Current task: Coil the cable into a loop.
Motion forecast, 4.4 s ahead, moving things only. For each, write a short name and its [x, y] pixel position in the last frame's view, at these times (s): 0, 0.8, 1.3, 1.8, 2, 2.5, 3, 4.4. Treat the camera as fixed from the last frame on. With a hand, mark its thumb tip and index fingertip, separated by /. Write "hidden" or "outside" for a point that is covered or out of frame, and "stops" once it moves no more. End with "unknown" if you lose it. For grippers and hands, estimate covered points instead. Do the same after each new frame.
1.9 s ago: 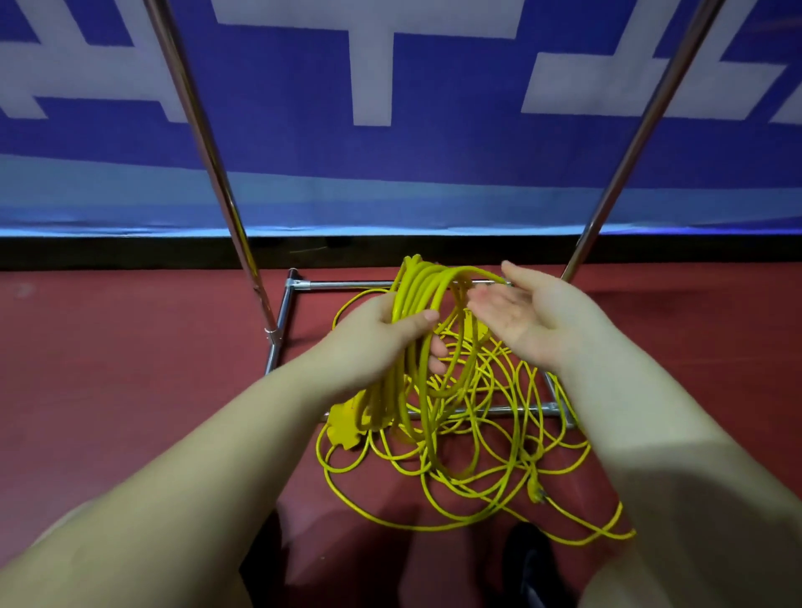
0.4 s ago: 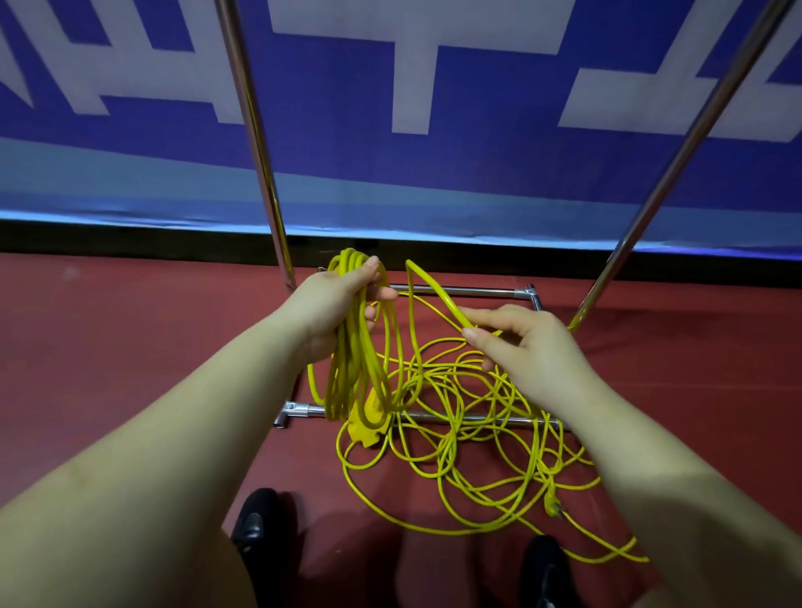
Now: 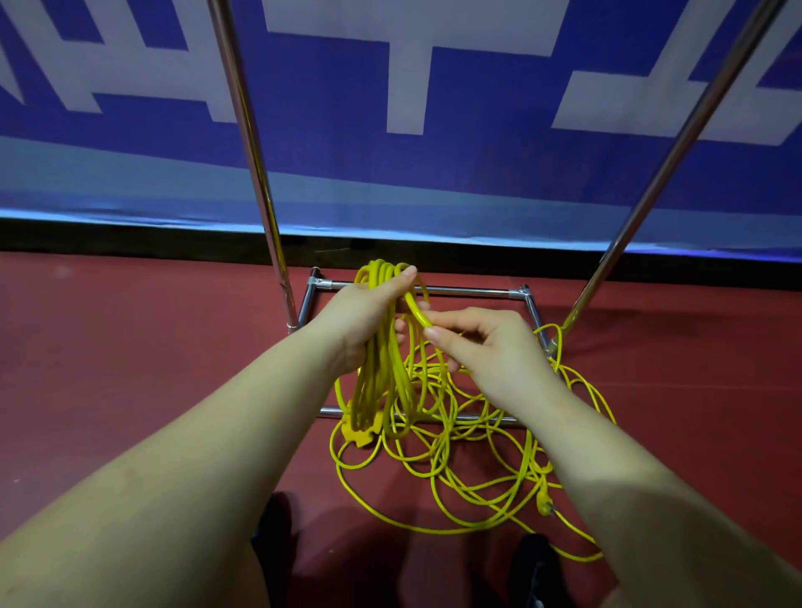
yellow extension cord: [388, 345] [360, 330] [353, 301] [431, 327] [432, 331] [388, 339] [364, 329] [392, 351]
left hand: [416, 268]/[422, 297] [330, 240]/[333, 254] [382, 261]/[380, 270] [450, 327]/[454, 323] [453, 325]/[455, 322] [387, 275]/[399, 275] [348, 259]/[359, 254] [438, 295]/[431, 321]
right hand: [423, 328]/[416, 302] [474, 380]/[471, 387] [496, 301]/[493, 305] [514, 281]/[506, 281] [522, 275]/[509, 279] [427, 380]/[436, 383] [431, 394]/[427, 383] [485, 262]/[476, 275]

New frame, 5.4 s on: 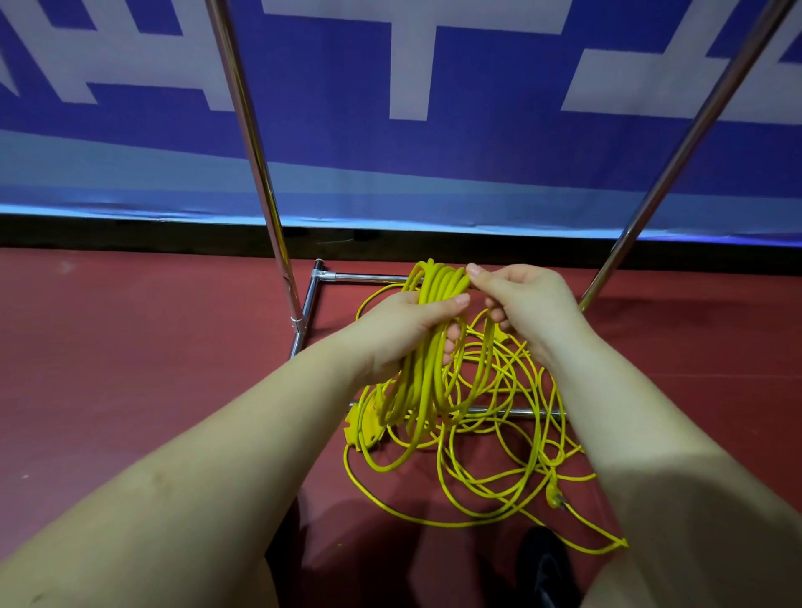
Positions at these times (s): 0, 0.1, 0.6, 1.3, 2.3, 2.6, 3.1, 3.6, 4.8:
yellow extension cord: [426, 345] [422, 344] [395, 322] [371, 320] [324, 280] [390, 306] [434, 321] [392, 331] [345, 311]
left hand: [471, 297]/[462, 322] [459, 288]/[454, 314] [379, 239]/[398, 254] [345, 233]/[365, 241] [354, 244]/[348, 257] [413, 297]/[413, 299] [457, 334]/[455, 313] [404, 276]/[405, 279] [354, 248]/[360, 258]
right hand: [466, 260]/[475, 286] [475, 252]/[467, 294] [413, 328]/[416, 325] [411, 361]/[420, 356] [504, 294]/[500, 299] [521, 282]/[521, 285] [509, 266]/[501, 275] [413, 345]/[432, 357] [481, 287]/[464, 265]

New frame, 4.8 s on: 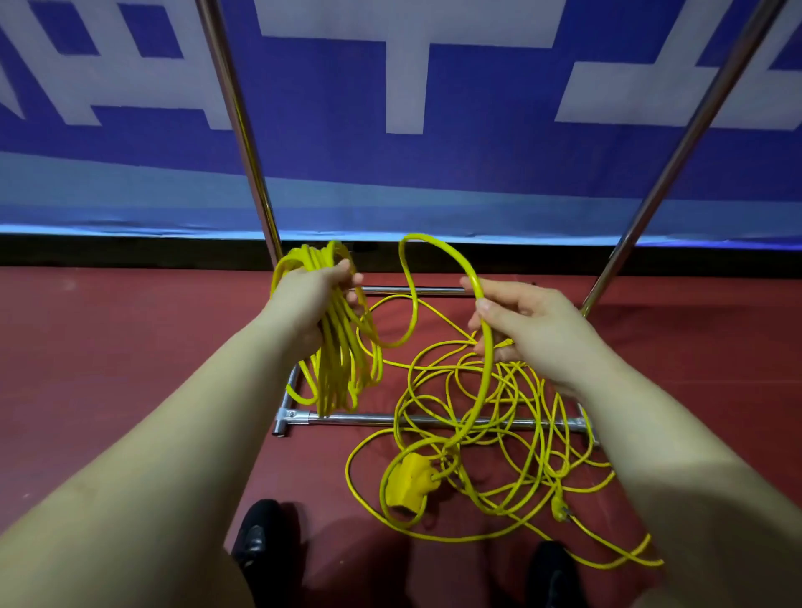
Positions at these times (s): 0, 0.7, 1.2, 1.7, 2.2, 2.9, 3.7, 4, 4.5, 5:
yellow extension cord: [341, 326] [406, 357] [398, 354] [366, 333] [347, 315] [437, 351] [342, 330] [359, 327] [426, 367] [382, 354]
left hand: [350, 263]/[356, 272] [439, 323]/[447, 328] [420, 297]/[421, 318] [352, 256]/[356, 268] [372, 275]/[369, 282] [463, 345]/[464, 342] [341, 259]/[353, 264] [379, 271]/[384, 279] [471, 342]/[460, 340] [389, 278]/[404, 289]
right hand: [475, 300]/[458, 278] [472, 286]/[473, 292] [418, 321]/[418, 364] [455, 423]/[464, 420] [485, 330]/[480, 331] [500, 282]/[485, 302] [459, 360]/[463, 347] [487, 303]/[480, 300] [479, 274]/[480, 290] [417, 349]/[423, 356]

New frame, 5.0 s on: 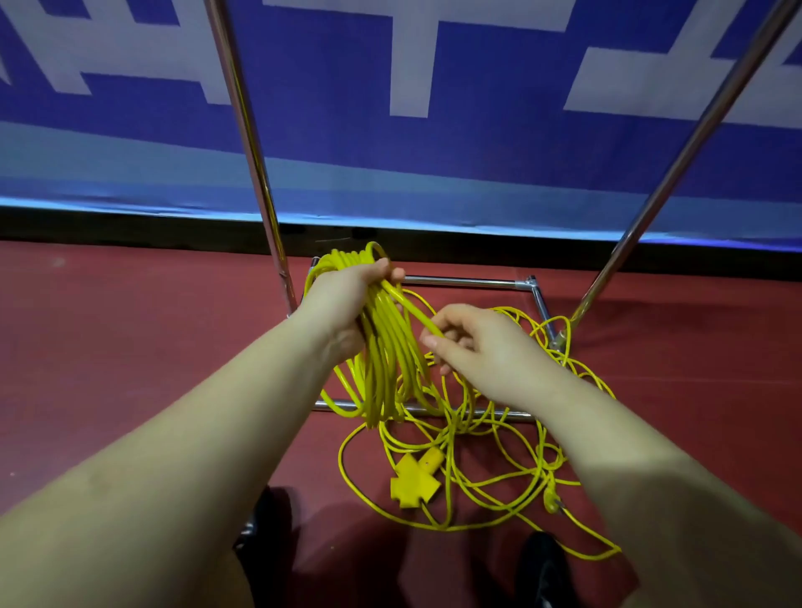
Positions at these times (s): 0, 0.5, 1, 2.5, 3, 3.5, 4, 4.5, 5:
yellow extension cord: [382, 338] [362, 321] [321, 265] [384, 332] [366, 321] [349, 318] [412, 341] [425, 358] [385, 331]
left hand: [392, 260]/[408, 271] [345, 241]/[355, 236] [363, 227]/[354, 229] [411, 287]/[419, 290] [373, 253]/[381, 259] [361, 249]/[379, 259] [450, 312]/[463, 311] [469, 336]/[475, 333] [403, 270]/[406, 272]
right hand: [419, 334]/[425, 342] [471, 354]/[464, 359] [485, 316]/[481, 317] [403, 339]/[410, 341] [420, 393]/[422, 384] [464, 309]/[454, 282] [475, 287]/[475, 286] [477, 285]/[480, 288] [416, 366]/[423, 365]

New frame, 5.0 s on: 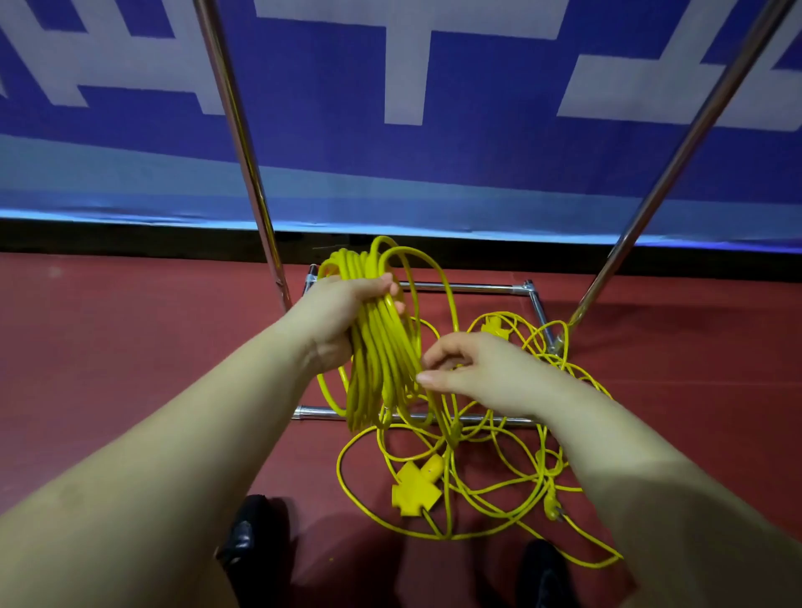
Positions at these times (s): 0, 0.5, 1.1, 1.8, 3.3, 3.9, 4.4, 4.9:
yellow extension cord: [380, 341] [348, 314] [304, 292] [394, 319] [341, 317] [396, 348] [402, 359] [374, 337]
left hand: [397, 279]/[399, 282] [328, 236]/[333, 244] [323, 242]/[315, 243] [431, 308]/[428, 306] [339, 250]/[348, 250] [451, 323]/[443, 328] [449, 315]/[434, 312] [382, 268]/[390, 271]
right hand: [410, 375]/[418, 374] [452, 398]/[454, 394] [486, 311]/[485, 319] [500, 281]/[498, 286] [454, 362]/[457, 362] [455, 299]/[455, 308] [436, 294]/[445, 335] [411, 360]/[433, 375]

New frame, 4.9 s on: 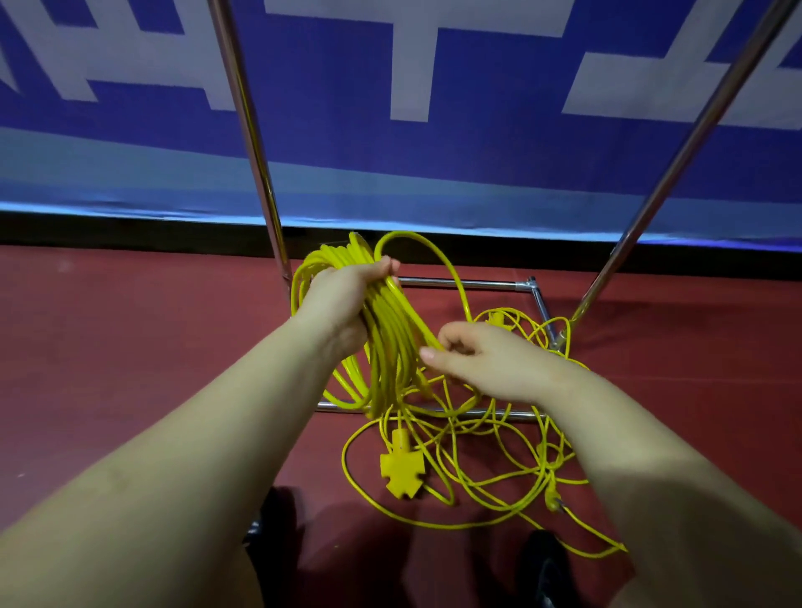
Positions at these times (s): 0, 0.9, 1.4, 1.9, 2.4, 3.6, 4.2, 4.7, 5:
yellow extension cord: [382, 328] [320, 275] [385, 298] [432, 359] [392, 362] [421, 364] [430, 376] [391, 352] [374, 342]
left hand: [390, 263]/[398, 265] [362, 259]/[360, 253] [429, 296]/[412, 278] [466, 326]/[467, 322] [403, 295]/[414, 298] [460, 335]/[455, 336] [477, 347]/[481, 345] [407, 286]/[418, 294] [383, 265]/[392, 274]
right hand: [419, 351]/[440, 366] [521, 298]/[514, 305] [508, 274]/[503, 286] [484, 297]/[481, 292] [409, 355]/[428, 350] [482, 284]/[471, 281] [476, 290]/[479, 292] [438, 395]/[458, 403] [459, 332]/[456, 316]

